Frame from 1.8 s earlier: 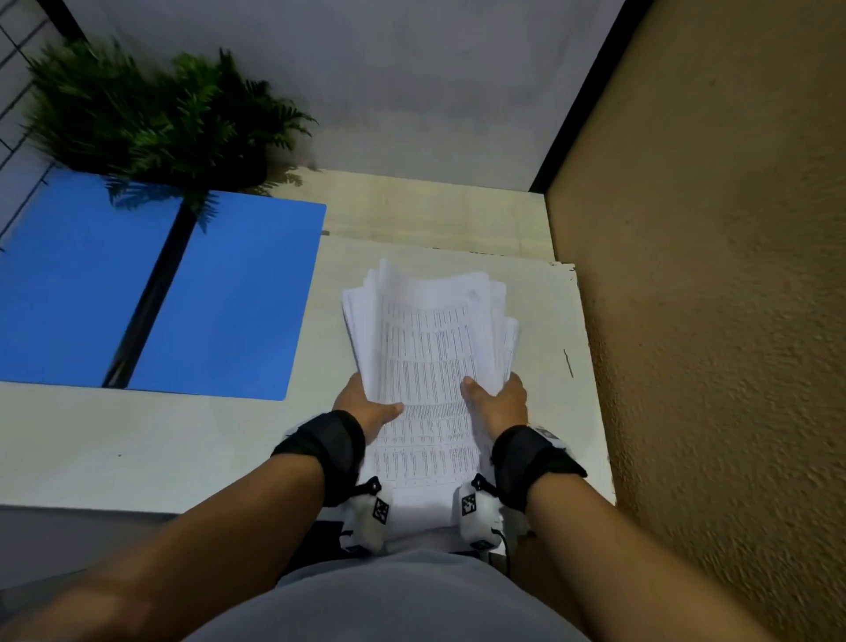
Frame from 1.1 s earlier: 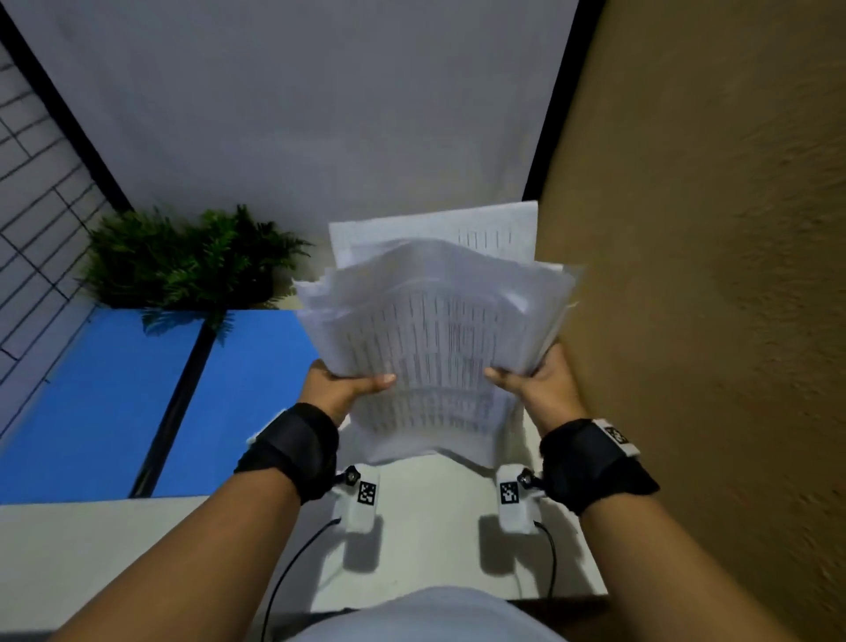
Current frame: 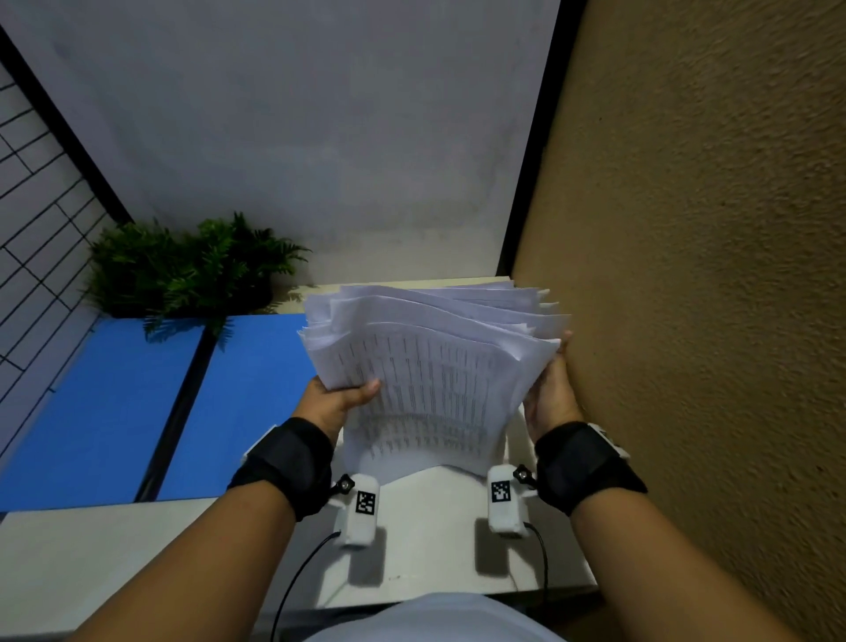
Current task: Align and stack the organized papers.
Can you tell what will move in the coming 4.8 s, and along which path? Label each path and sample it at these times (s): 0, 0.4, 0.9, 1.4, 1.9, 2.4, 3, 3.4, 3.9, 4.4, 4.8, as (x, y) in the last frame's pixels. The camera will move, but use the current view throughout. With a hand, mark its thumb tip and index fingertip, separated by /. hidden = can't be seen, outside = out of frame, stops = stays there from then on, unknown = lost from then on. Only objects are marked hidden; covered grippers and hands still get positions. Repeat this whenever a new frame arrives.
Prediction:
stack of printed white papers: (430, 380) (435, 378) (436, 362) (426, 362) (422, 354) (418, 356) (422, 364) (422, 361) (425, 361) (437, 361) (442, 371)
left hand: (382, 387)/(372, 362) (391, 390)/(381, 357) (398, 352)/(377, 319) (385, 337)/(350, 285) (382, 310)/(355, 272) (359, 279)/(352, 283) (343, 288)/(352, 303) (329, 284)/(338, 296) (401, 343)/(361, 301) (403, 340)/(386, 312) (411, 375)/(400, 337)
right hand: (561, 322)/(502, 330) (475, 417)/(502, 345) (475, 349)/(512, 312) (488, 319)/(524, 264) (482, 304)/(488, 285) (471, 319)/(477, 292) (482, 322)/(494, 299) (489, 328)/(498, 301) (472, 335)/(528, 280) (480, 348)/(493, 322) (481, 373)/(493, 338)

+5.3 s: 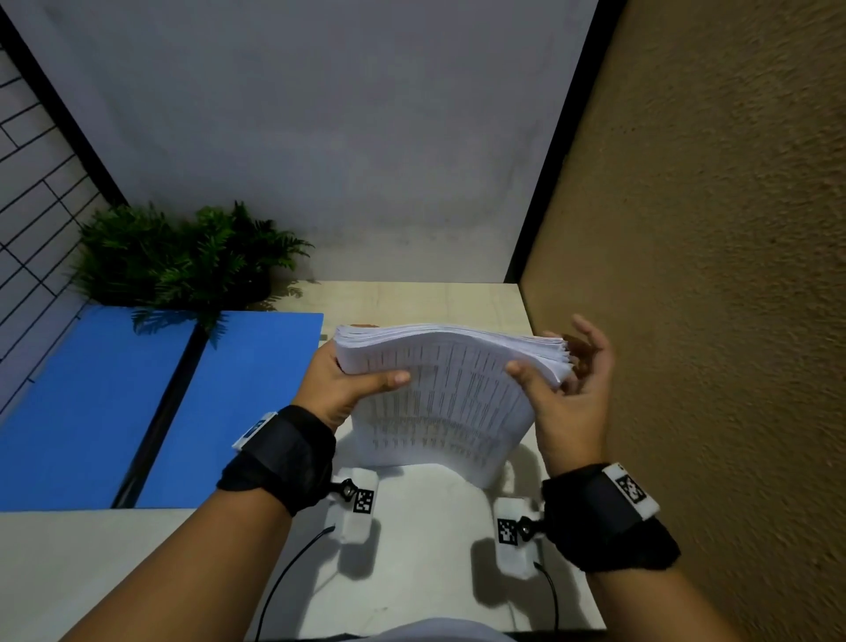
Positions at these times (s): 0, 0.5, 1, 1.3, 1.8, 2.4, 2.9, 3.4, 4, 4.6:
stack of printed white papers: (444, 400) (442, 404) (440, 396) (434, 387) (442, 375) (447, 390) (436, 373) (440, 381) (437, 425) (435, 420)
left hand: (407, 380)/(394, 339) (411, 395)/(397, 347) (419, 390)/(378, 318) (422, 386)/(372, 307) (425, 377)/(387, 316) (410, 362)/(385, 325) (392, 348)/(386, 353) (344, 385)/(337, 363) (364, 420)/(345, 389) (362, 413)/(352, 389)
right hand: (516, 364)/(569, 319) (525, 349)/(533, 326) (505, 354)/(527, 333) (493, 350)/(509, 335) (480, 351)/(517, 312) (477, 400)/(489, 368) (469, 361)/(483, 356) (513, 398)/(533, 368) (525, 432)/(541, 400) (533, 416)/(539, 400)

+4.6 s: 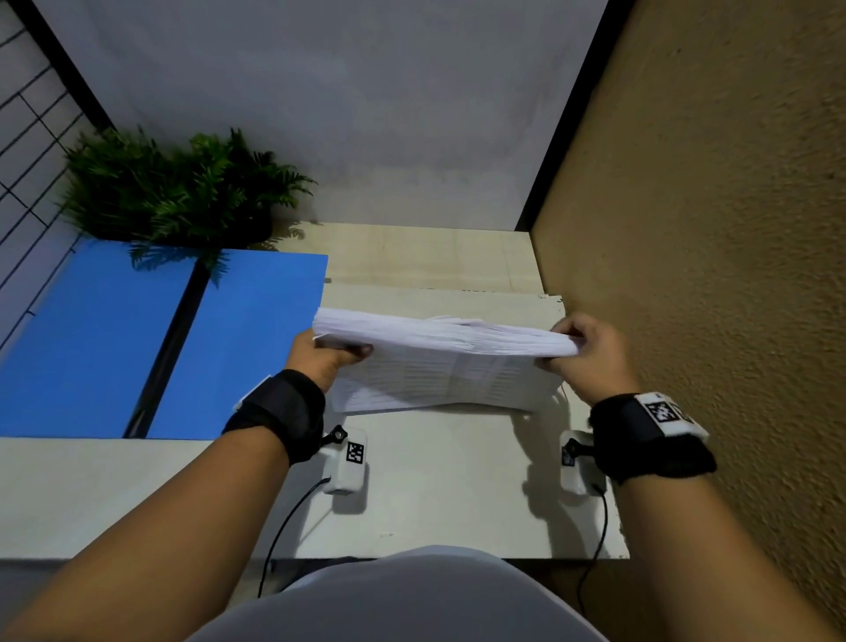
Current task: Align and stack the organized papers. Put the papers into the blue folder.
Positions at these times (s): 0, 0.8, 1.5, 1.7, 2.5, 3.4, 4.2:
stack of printed white papers: (444, 363) (455, 319) (426, 310) (363, 293) (291, 311) (263, 380) hidden
blue folder with black spine: (171, 342) (171, 342) (171, 342) (171, 342) (174, 355) (164, 413) (254, 390)
left hand: (370, 353)/(360, 329) (417, 290)/(399, 251) (378, 340)/(377, 335) (319, 325)/(318, 313) (167, 422)/(160, 426) outside (196, 429)/(189, 425)
right hand: (544, 361)/(552, 345) (492, 317)/(505, 299) (459, 341)/(469, 309) (412, 365)/(417, 343) (322, 366)/(328, 350) (292, 412)/(311, 394) (319, 356)/(325, 388)

